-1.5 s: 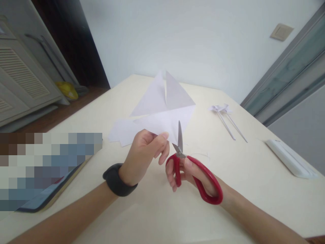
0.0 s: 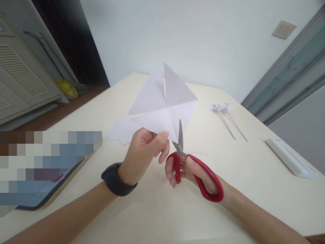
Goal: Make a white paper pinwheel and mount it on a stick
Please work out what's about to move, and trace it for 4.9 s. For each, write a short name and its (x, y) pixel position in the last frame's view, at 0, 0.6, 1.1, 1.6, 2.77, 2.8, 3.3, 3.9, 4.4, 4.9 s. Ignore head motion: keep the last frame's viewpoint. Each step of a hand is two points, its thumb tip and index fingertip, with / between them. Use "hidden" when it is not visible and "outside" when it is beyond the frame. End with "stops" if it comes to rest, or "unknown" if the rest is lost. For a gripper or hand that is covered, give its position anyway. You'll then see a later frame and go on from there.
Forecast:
creased white paper square with slits: (166, 107) (167, 107) (166, 106) (165, 106) (162, 109) (162, 109) (161, 110) (159, 107) (170, 118) (174, 121)
left hand: (169, 133)/(155, 159) (168, 133)/(157, 160) (168, 132)/(153, 155) (167, 131)/(153, 155) (165, 128)/(153, 145) (165, 128)/(152, 145) (165, 128)/(151, 144) (163, 129)/(153, 140) (169, 136)/(161, 148) (171, 141)/(162, 154)
right hand: (188, 154)/(170, 175) (191, 150)/(170, 177) (185, 156)/(171, 178) (179, 162)/(176, 180) (173, 162)/(187, 177) (173, 162)/(187, 177) (176, 160)/(188, 181) (184, 158)/(190, 179) (194, 154)/(189, 177) (188, 152)/(189, 175)

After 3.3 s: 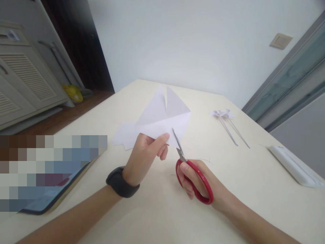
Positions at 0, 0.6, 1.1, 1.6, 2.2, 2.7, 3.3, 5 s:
red-handled scissors: (187, 169) (189, 168) (190, 170) (191, 168) (190, 167) (190, 166) (190, 167) (211, 145)
creased white paper square with slits: (166, 118) (164, 116) (174, 125) (178, 128) (177, 128) (176, 128) (175, 128) (177, 146)
left hand: (169, 135)/(156, 151) (168, 136)/(158, 146) (173, 142)/(165, 154) (175, 147)/(166, 161) (175, 146)/(165, 161) (175, 145)/(166, 161) (174, 138)/(168, 154) unknown
right hand: (179, 167)/(191, 188) (188, 165)/(193, 186) (198, 162)/(193, 184) (192, 160)/(193, 183) (186, 159)/(188, 185) (185, 161)/(187, 184) (183, 163)/(186, 185) (196, 149)/(204, 155)

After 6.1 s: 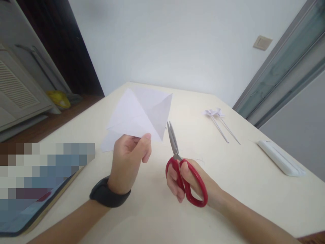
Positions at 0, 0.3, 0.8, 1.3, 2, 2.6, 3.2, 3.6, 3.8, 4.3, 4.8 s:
red-handled scissors: (181, 167) (178, 184) (174, 173) (174, 172) (175, 172) (175, 172) stops
creased white paper square with slits: (142, 115) (136, 112) (156, 120) stops
left hand: (150, 135)/(141, 157) (143, 133)/(134, 152) (156, 143)/(150, 159) (158, 143)/(148, 163) (159, 144)/(149, 164) (159, 144)/(147, 168) stops
right hand: (180, 163)/(179, 183) (175, 192)/(173, 197) (170, 175)/(166, 185) (174, 168)/(163, 183) (182, 162)/(163, 187) (179, 162)/(162, 185) (174, 165)/(161, 186) (172, 168)/(163, 187) (171, 168)/(165, 187) (170, 171)/(173, 190) (169, 171)/(179, 194)

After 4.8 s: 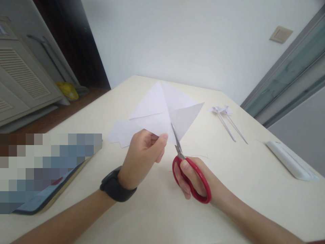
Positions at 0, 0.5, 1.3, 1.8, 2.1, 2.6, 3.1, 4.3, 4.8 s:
red-handled scissors: (184, 165) (183, 165) (179, 173) (184, 169) (186, 167) (187, 166) (187, 166) (186, 167) (184, 166)
creased white paper square with slits: (167, 113) (161, 115) (162, 119) (173, 126) (176, 129) (176, 129) (175, 129) (176, 128) (173, 128)
left hand: (166, 136)/(156, 159) (162, 132)/(154, 143) (162, 133)/(155, 141) (170, 141)/(164, 152) (173, 145)/(167, 160) (173, 146)/(168, 163) (173, 146)/(167, 160) (172, 145)/(162, 162) (171, 139)/(162, 154)
right hand: (177, 165)/(186, 189) (173, 167)/(181, 179) (175, 191)/(176, 187) (182, 168)/(175, 178) (181, 164)/(173, 178) (181, 159)/(173, 177) (181, 159)/(179, 185) (178, 164)/(183, 192) (173, 166)/(178, 185)

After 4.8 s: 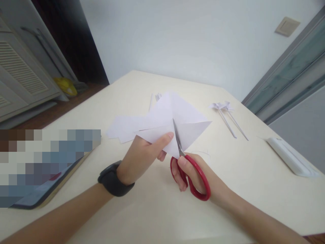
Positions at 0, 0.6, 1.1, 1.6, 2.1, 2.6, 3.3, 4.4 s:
red-handled scissors: (184, 162) (186, 148) (188, 150) (190, 155) stops
creased white paper square with slits: (173, 123) (162, 121) (177, 137) (177, 152) (175, 158) (177, 156) (174, 178) (177, 184)
left hand: (170, 135)/(162, 150) (159, 130)/(153, 137) (179, 143)/(180, 137) (177, 152)/(178, 142) (176, 153)/(175, 146) (172, 147)/(176, 143) (172, 154)/(176, 157) (175, 156)/(174, 165)
right hand: (173, 162)/(178, 181) (190, 153)/(184, 148) unknown

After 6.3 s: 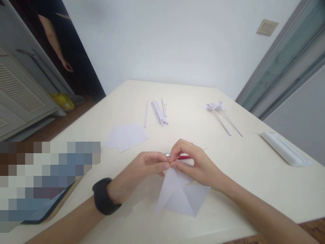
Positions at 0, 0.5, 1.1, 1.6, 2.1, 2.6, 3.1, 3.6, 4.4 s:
creased white paper square with slits: (181, 190) (186, 190) (185, 187) (182, 184) (176, 177) (171, 168) (176, 174) (175, 188) (169, 178)
left hand: (170, 164)/(171, 170) (172, 171)/(171, 174) (173, 170)/(167, 178) (170, 163)/(166, 170) (162, 151)/(164, 158) (164, 152)/(162, 157) (171, 161)/(170, 161) (172, 162)/(171, 165) (167, 155)/(171, 159)
right hand: (173, 164)/(173, 164) (174, 169)/(173, 164) (175, 173)/(172, 167) (179, 154)/(179, 154) (179, 157)/(183, 162) (177, 157)/(179, 157) (175, 160)/(177, 163) (173, 163)/(173, 162) (182, 158)/(168, 157)

